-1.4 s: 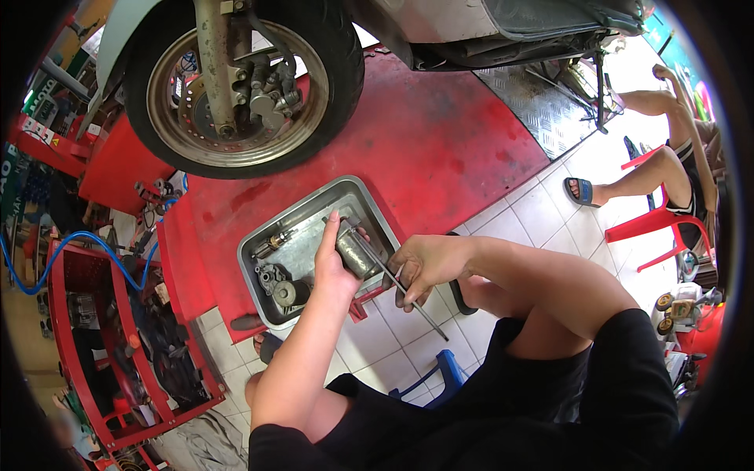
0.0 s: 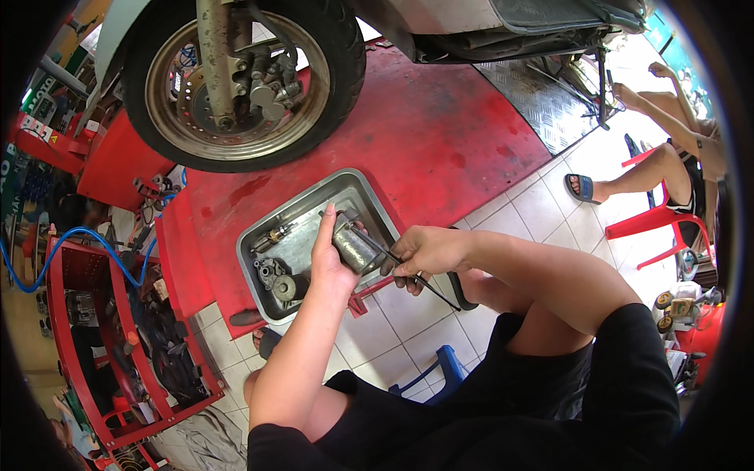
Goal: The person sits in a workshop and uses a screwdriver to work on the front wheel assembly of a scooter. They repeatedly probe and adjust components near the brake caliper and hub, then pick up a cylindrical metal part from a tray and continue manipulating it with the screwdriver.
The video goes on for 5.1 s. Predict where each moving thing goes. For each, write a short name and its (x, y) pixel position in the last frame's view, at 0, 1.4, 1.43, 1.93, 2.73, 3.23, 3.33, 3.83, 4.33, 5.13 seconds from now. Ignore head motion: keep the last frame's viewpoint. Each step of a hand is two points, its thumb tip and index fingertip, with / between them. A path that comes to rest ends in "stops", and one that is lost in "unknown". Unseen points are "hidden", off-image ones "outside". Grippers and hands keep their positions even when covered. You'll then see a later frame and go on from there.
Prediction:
cylindrical metal motor housing: (357, 247) (359, 250) (358, 251) (356, 246) (358, 247) (356, 244) (354, 244) (342, 245) (303, 259) (264, 300)
long metal screwdriver: (411, 272) (409, 285) (407, 286) (402, 287) (403, 287) (400, 281) (408, 274) (433, 250) (368, 209) (330, 261)
left hand: (326, 203)/(343, 213) (333, 207)/(347, 218) (333, 209)/(347, 219) (330, 204)/(345, 216) (331, 204)/(347, 215) (337, 204)/(344, 212) (346, 203)/(342, 211) (336, 207)/(330, 212) (254, 256)/(290, 232) (195, 286)/(252, 260)
right hand: (394, 270)/(392, 278) (393, 297)/(388, 281) (391, 299)/(386, 286) (389, 296)/(392, 288) (399, 297)/(399, 289) (403, 292)/(398, 286) (413, 290)/(410, 281) (436, 258)/(434, 251) (362, 210)/(358, 197) (331, 249)/(321, 266)

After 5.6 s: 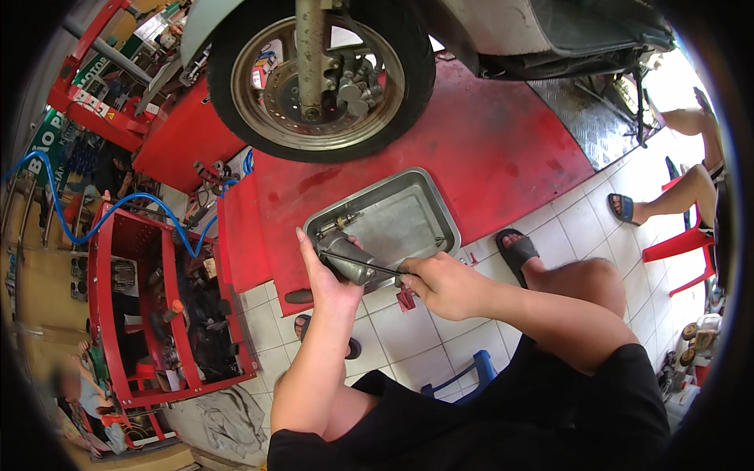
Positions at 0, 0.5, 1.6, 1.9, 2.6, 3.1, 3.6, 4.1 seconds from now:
cylindrical metal motor housing: (346, 258) (353, 253) (361, 251) (373, 252) (378, 251) (389, 250) (399, 249) (397, 251)
long metal screwdriver: (395, 272) (400, 269) (399, 295) (408, 299) (406, 300) (412, 298) (425, 297) (422, 301)
left hand: (295, 231)/(328, 228) (305, 223)/(337, 223) (320, 223)/(341, 226) (335, 219)/(358, 225) (341, 214)/(366, 225) (357, 210)/(377, 224) (369, 209)/(388, 223) (365, 210)/(387, 226)
right hand: (410, 280)/(407, 279) (423, 282)/(417, 279) (410, 314)/(406, 322) (420, 325)/(422, 318) (409, 323)/(401, 313) (413, 314)/(409, 313) (426, 316)/(422, 309) (420, 322)/(413, 311)

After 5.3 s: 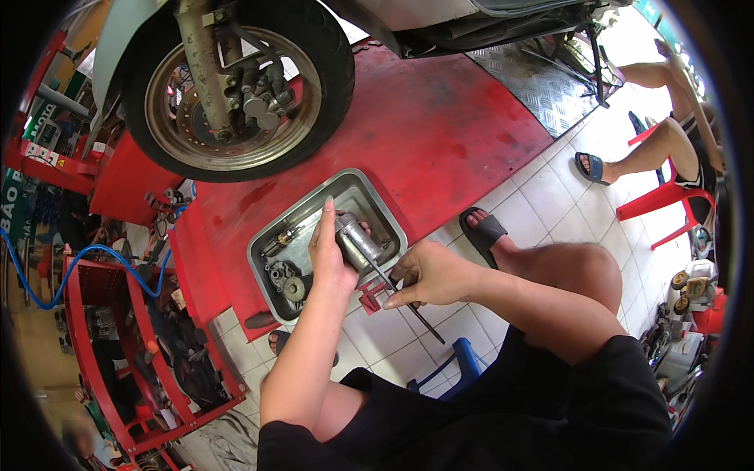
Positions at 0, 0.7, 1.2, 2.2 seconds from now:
long metal screwdriver: (395, 288) (403, 285) (400, 287) (415, 274)
left hand: (325, 200)/(342, 215) (340, 193)/(357, 209) (336, 192)/(355, 208) (345, 193)/(347, 208)
right hand: (396, 299)/(402, 291) (397, 301)/(396, 290) (390, 298)/(388, 294) (410, 285)/(412, 272)

